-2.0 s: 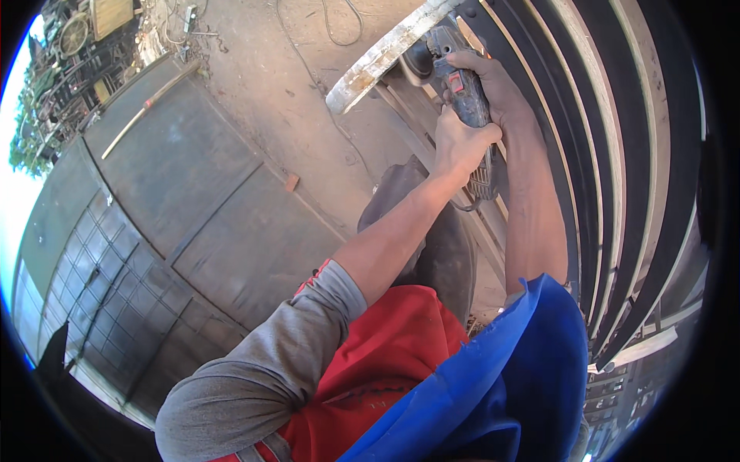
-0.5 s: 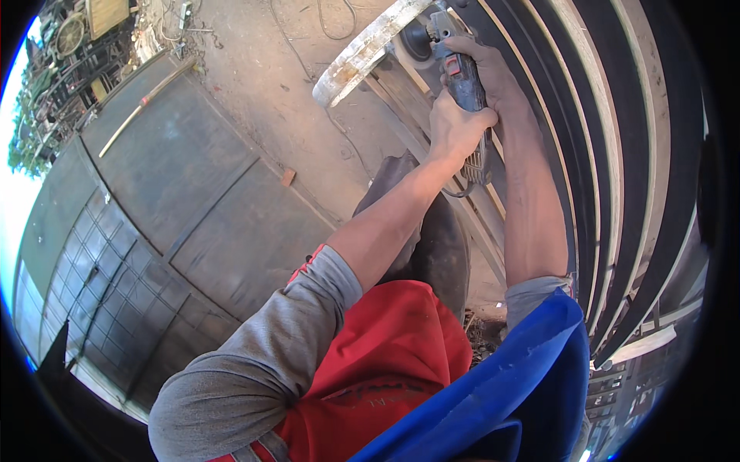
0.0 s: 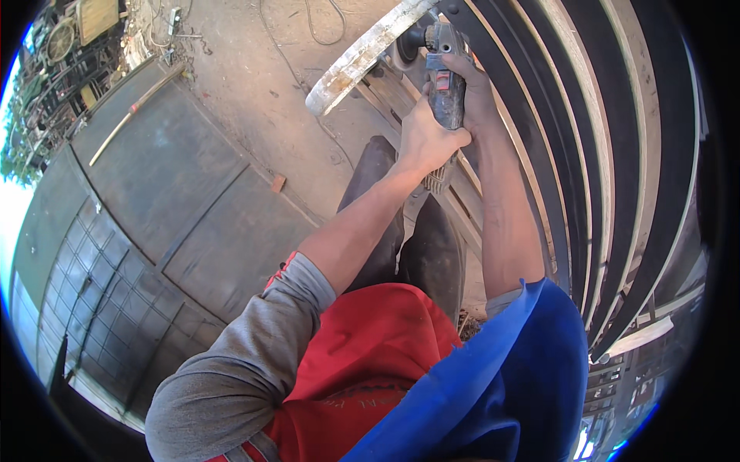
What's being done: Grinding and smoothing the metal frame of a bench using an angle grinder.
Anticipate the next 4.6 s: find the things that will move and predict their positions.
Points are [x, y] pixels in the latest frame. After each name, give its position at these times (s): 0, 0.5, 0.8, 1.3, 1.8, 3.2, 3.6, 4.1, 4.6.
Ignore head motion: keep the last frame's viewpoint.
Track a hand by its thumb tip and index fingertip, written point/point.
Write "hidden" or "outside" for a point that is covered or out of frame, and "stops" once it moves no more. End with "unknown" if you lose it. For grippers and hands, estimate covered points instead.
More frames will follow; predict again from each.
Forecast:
dark gray angle grinder: [445, 92] [425, 96] [418, 97] [417, 88] [413, 87] [464, 105] [465, 101] [446, 106] [455, 114]
left hand: [460, 134]/[448, 110] [431, 138]/[419, 100] [420, 141]/[411, 98] [418, 127]/[411, 88] [410, 126]/[404, 84] [485, 150]/[481, 128] [487, 141]/[485, 121] [466, 147]/[467, 131] [472, 160]/[473, 144]
right hand: [444, 60]/[435, 65] [442, 65]/[425, 63] [443, 71]/[421, 64] [434, 60]/[416, 57] [436, 62]/[419, 55] [447, 72]/[458, 73] [440, 68]/[458, 69] [423, 79]/[451, 75] [441, 78]/[454, 82]

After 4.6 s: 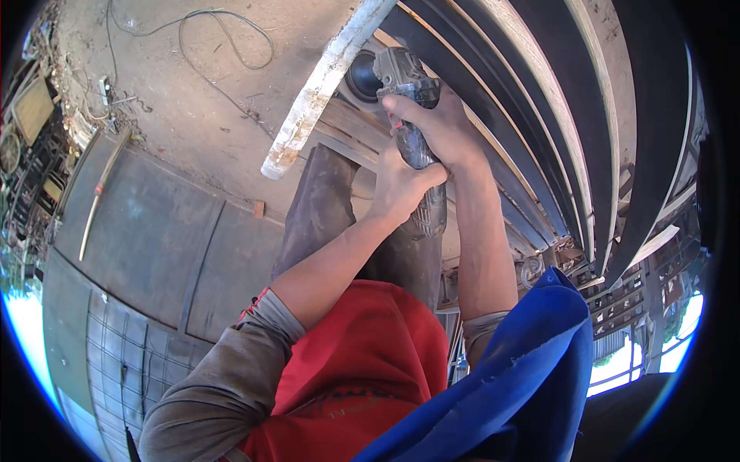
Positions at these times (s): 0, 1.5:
dark gray angle grinder: [410, 129] [384, 192]
left hand: [439, 170]/[436, 151] [368, 249]/[348, 193]
right hand: [388, 102]/[402, 94] [383, 204]/[390, 174]

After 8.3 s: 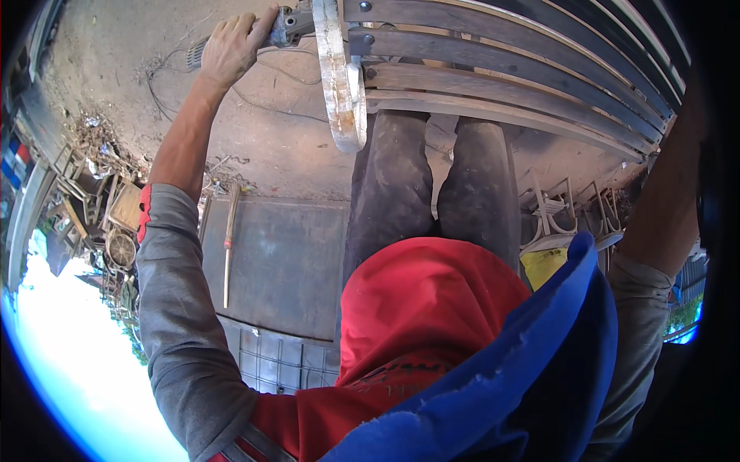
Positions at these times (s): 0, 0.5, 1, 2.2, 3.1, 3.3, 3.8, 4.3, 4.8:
dark gray angle grinder: [264, 32] [260, 68] [413, 174] [405, 35] [395, 31] [405, 39] [419, 33] [519, 58] [436, 43]
left hand: [260, 33]/[272, 3] [280, 91]/[241, 53] [444, 233]/[357, 143] [453, 53]/[376, 24] [451, 45]/[362, 21] [452, 55]/[382, 25] [465, 53]/[373, 10] [543, 104]/[480, 35] [489, 60]/[399, 41]

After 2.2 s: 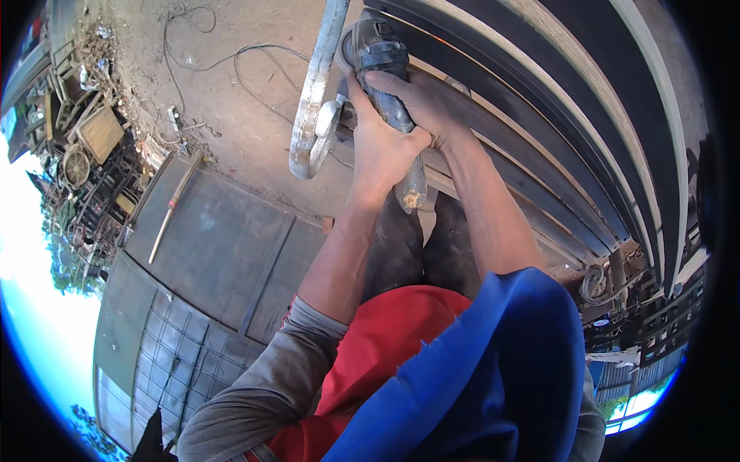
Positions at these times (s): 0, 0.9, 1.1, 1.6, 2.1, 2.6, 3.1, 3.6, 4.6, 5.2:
dark gray angle grinder: [387, 98] [381, 91] [386, 102] [400, 100] [483, 151] [413, 113] [407, 119] [407, 116] [407, 110] [395, 114]
left hand: [421, 129]/[369, 78] [423, 121]/[359, 70] [420, 130]/[373, 80] [431, 133]/[372, 65] [487, 197]/[458, 118] [453, 144]/[383, 97] [444, 148]/[373, 105] [440, 142]/[370, 97] [444, 132]/[371, 94] [432, 141]/[362, 95]
right hand: [371, 78]/[367, 85] [363, 78]/[364, 84] [367, 85]/[368, 93] [389, 70]/[381, 81] [483, 135]/[469, 132] [394, 106]/[396, 106] [390, 116]/[387, 112] [393, 108]/[389, 103] [391, 105]/[388, 100] [379, 109]/[378, 103]

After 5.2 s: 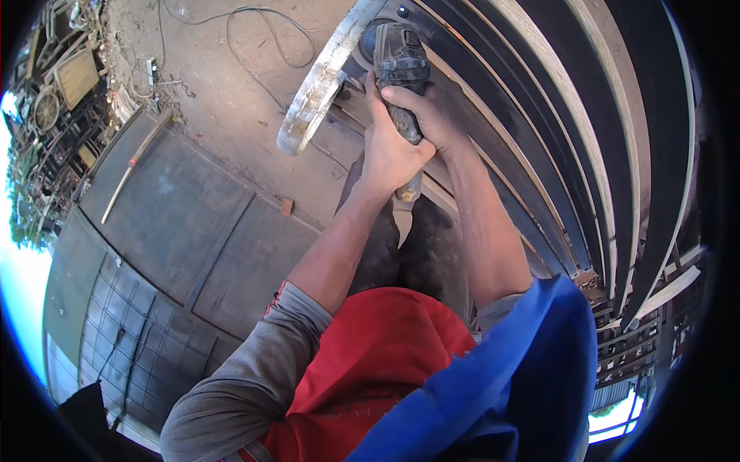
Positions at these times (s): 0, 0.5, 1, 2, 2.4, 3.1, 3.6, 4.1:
dark gray angle grinder: [402, 104] [453, 96] [462, 120] [435, 83] [427, 83] [421, 88] [422, 94] [462, 143]
left hand: [435, 140]/[372, 77] [488, 132]/[434, 80] [488, 159]/[432, 96] [447, 126]/[399, 68] [437, 126]/[398, 65] [432, 138]/[392, 69] [422, 141]/[394, 73] [441, 174]/[440, 108]
right hand: [388, 94]/[385, 89] [430, 93]/[435, 88] [446, 116]/[447, 111] [422, 60]/[422, 57] [419, 64]/[422, 61] [403, 70]/[412, 75] [404, 75]/[409, 78] [455, 118]/[459, 119]

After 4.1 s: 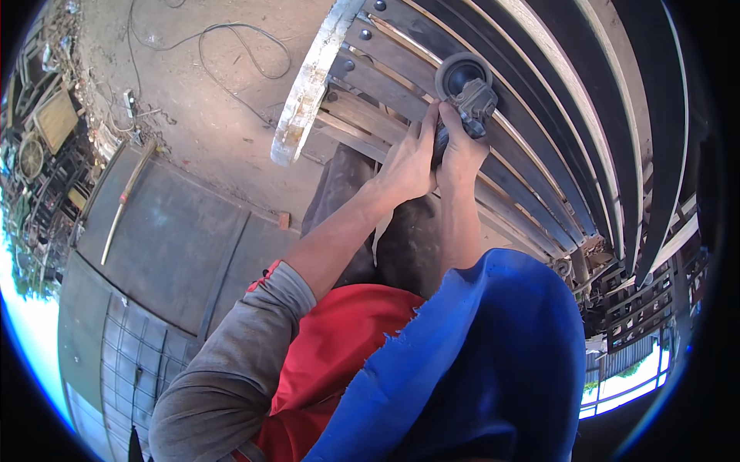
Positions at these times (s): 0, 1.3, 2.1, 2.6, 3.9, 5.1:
dark gray angle grinder: [456, 129] [398, 104] [407, 120] [426, 133] [460, 154] [422, 112]
left hand: [439, 163]/[428, 98] [418, 143]/[372, 83] [420, 158]/[387, 99] [438, 173]/[411, 115] [457, 193]/[443, 135] [439, 148]/[406, 91]
right hand: [445, 105]/[448, 106] [388, 79]/[384, 83] [397, 99]/[398, 100] [413, 114]/[426, 113] [452, 141]/[456, 138] [407, 87]/[416, 86]

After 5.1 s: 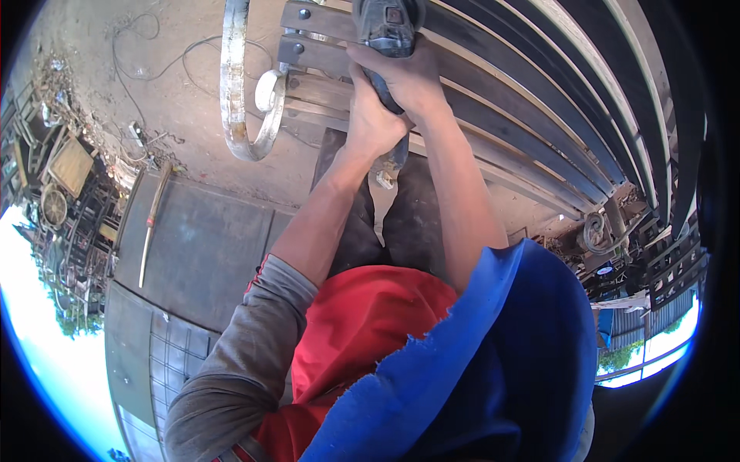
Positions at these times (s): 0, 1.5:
dark gray angle grinder: [387, 75] [487, 109]
left hand: [418, 109]/[367, 57] [500, 144]/[467, 82]
right hand: [357, 52]/[374, 49] [492, 59]/[478, 68]

